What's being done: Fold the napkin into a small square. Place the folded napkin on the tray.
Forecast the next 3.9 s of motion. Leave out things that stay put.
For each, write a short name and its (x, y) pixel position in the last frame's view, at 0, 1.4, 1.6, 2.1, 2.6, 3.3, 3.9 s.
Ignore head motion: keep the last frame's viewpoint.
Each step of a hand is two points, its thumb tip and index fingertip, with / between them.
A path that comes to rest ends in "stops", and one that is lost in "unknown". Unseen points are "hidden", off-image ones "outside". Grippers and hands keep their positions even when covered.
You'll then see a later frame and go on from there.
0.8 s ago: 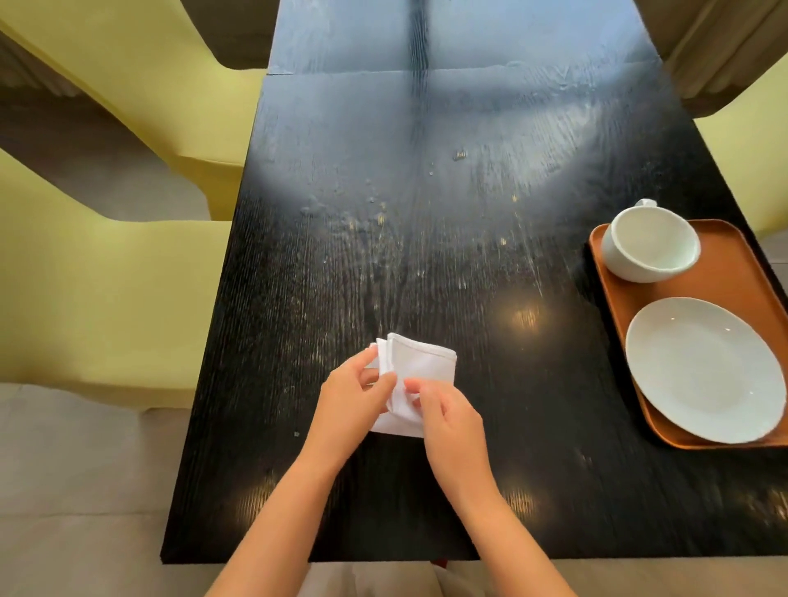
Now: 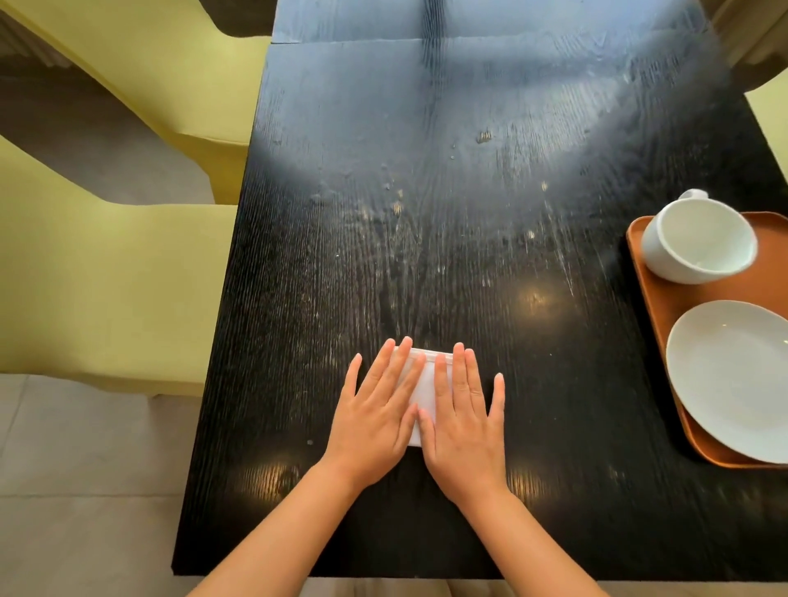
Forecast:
white cloth napkin: (425, 391) (427, 428) (460, 446) outside hidden outside outside
left hand: (411, 400)/(415, 353) (391, 426)/(392, 405) (424, 447)/(423, 422) outside/(732, 571) unknown
right hand: (424, 404)/(447, 356) (466, 411)/(463, 415) (502, 426)/(497, 435) outside unknown

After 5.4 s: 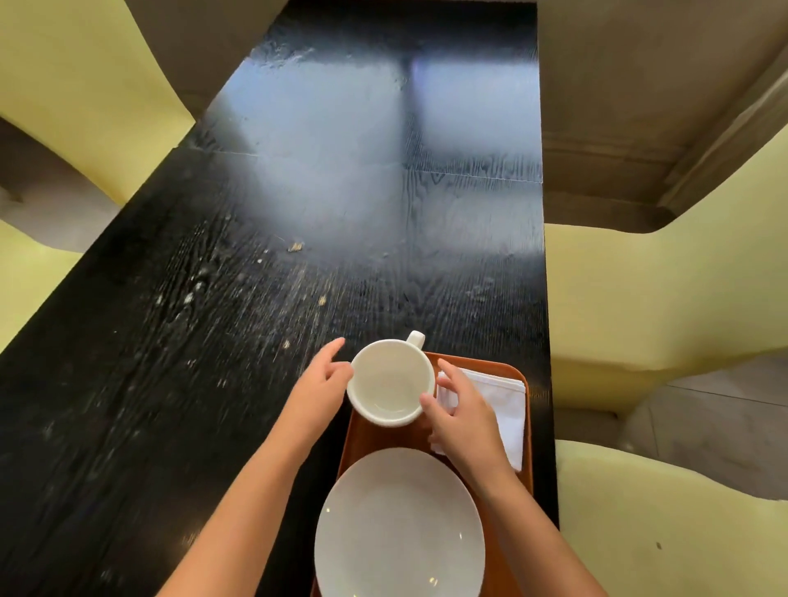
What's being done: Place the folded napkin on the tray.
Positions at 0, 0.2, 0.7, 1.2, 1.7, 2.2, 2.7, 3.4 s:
white cloth napkin: (495, 412) (495, 412) (495, 412) (475, 410) (472, 410) (476, 417) stops
white plate: (399, 535) (399, 535) (399, 535) (399, 535) (399, 535) (398, 547) (411, 558) (422, 558)
left hand: (353, 366)/(353, 333) (360, 387)/(379, 354) (362, 402)/(360, 364) (506, 537)/(487, 465) (483, 488)/(468, 426) (338, 506)/(320, 475) (347, 534)/(343, 514) (347, 540)/(354, 522)
right hand: (416, 392)/(432, 356) (417, 397)/(416, 359) (420, 399)/(423, 366) (484, 451)/(481, 401) (475, 449)/(467, 404) (469, 534)/(475, 515) (481, 551)/(488, 525) (497, 553)/(498, 528)

